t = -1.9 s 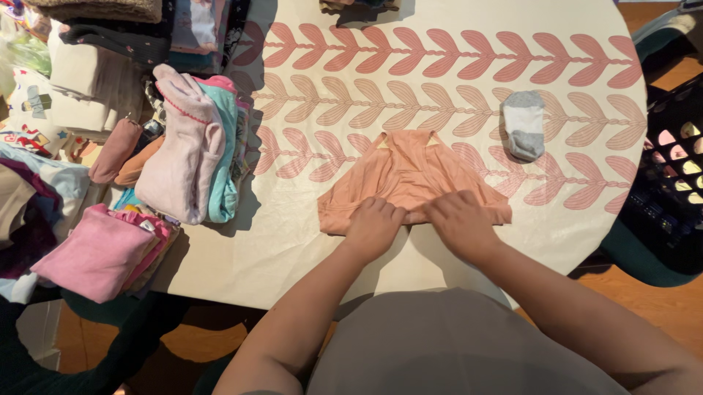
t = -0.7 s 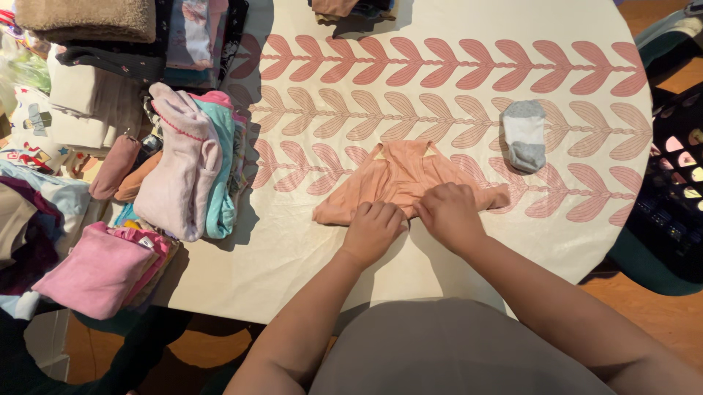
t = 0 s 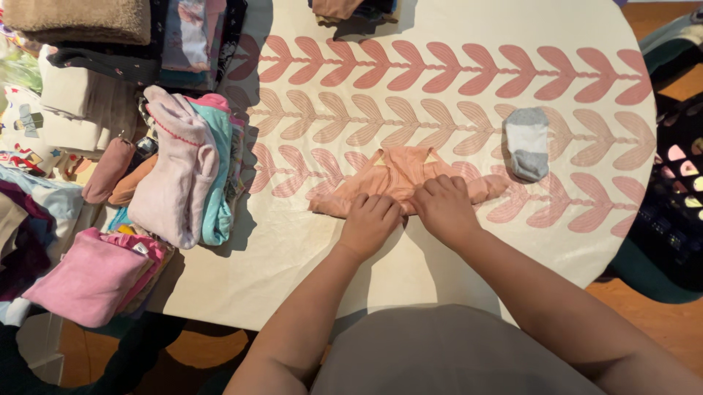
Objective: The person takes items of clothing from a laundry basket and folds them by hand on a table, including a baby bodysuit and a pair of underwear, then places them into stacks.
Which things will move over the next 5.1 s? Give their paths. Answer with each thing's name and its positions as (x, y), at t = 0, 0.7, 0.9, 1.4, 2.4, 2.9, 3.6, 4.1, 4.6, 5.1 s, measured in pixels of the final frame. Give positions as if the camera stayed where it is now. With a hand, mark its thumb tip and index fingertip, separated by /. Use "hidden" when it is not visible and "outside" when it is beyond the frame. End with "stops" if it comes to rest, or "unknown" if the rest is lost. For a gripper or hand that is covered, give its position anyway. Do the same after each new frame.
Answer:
peach underwear: (406, 187) (406, 180) (405, 179) (406, 174) (396, 172) (397, 171) (395, 169) (405, 165) (401, 167) (408, 204)
left hand: (399, 218)/(397, 208) (400, 208)/(392, 199) (398, 191)/(389, 189) (397, 200)/(397, 191) (370, 180)/(365, 183) (379, 161)/(373, 165) (384, 164)/(377, 159) (395, 172)/(393, 168) (392, 163)/(384, 155) (412, 215)/(410, 188)
right hand: (414, 203)/(417, 197) (416, 205)/(418, 196) (413, 198)/(418, 191) (413, 201)/(413, 190) (416, 187)/(410, 177) (411, 185)/(408, 175) (410, 183)/(408, 174) (412, 185)/(411, 169) (409, 164)/(411, 149) (414, 209)/(419, 200)

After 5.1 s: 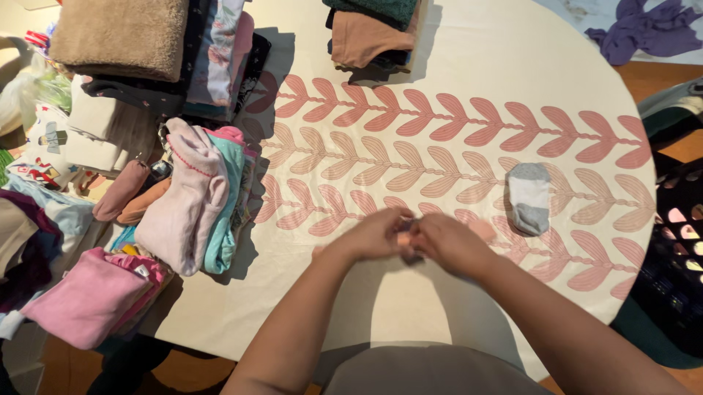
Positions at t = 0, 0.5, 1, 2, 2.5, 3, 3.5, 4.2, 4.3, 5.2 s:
peach underwear: (405, 237) (464, 263) (436, 336) outside outside outside (632, 375) (599, 380) (604, 379) (647, 378)
left hand: (409, 248)/(408, 222) (415, 295)/(418, 268) (424, 365)/(440, 338) outside outside outside (612, 364)/(623, 353) (578, 333)/(599, 342) (587, 344)/(613, 342) outside/(645, 369)
right hand: (411, 243)/(417, 234) (506, 254)/(502, 237) (434, 358)/(434, 306) (527, 345)/(501, 335) outside/(622, 384) outside/(639, 383) outside outside/(642, 371) outside/(651, 383) outside/(659, 370)

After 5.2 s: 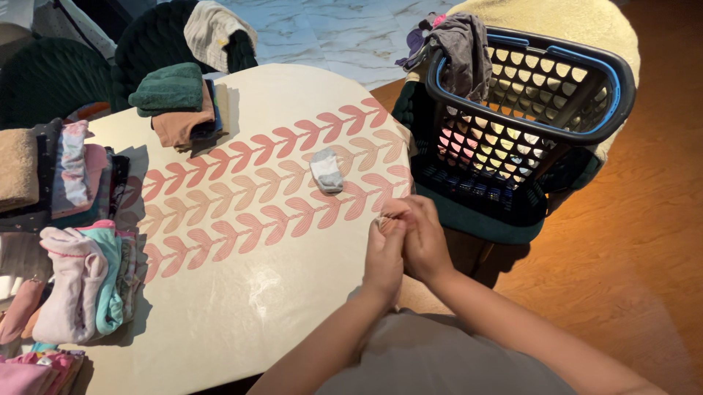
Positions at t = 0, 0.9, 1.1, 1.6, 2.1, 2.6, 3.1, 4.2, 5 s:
peach underwear: (392, 214) (407, 250) (425, 249) (365, 265) (274, 276) (202, 302) (179, 310) (236, 274) (282, 263)
left hand: (399, 224)/(400, 213) (366, 224)/(394, 224) (382, 239)/(386, 228) (316, 239)/(331, 236) (258, 258)/(250, 246) (206, 283)/(206, 272) (174, 280)/(188, 273) (208, 258)/(218, 252) (259, 246)/(253, 244)
right hand: (407, 215)/(397, 205) (425, 219)/(419, 214) (448, 200)/(426, 194) (390, 229)/(375, 229) (323, 263)/(322, 243) (279, 242)/(271, 234) (260, 272)/(255, 259) (302, 239)/(294, 243) (322, 241)/(318, 243)

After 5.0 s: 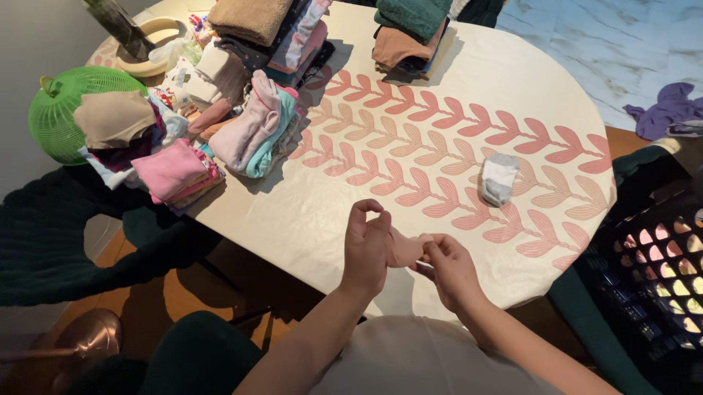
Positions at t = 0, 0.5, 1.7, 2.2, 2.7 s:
peach underwear: (403, 248) (410, 257) (222, 175) (198, 99) (179, 102)
left hand: (384, 215)/(380, 210) (373, 227)/(371, 207) (239, 185)/(234, 200) (213, 113)/(208, 109) (327, 151)/(326, 140)
right hand: (428, 243)/(422, 241) (451, 232)/(418, 244) (279, 171)/(293, 183) (268, 147)/(276, 130) (400, 219)/(414, 210)

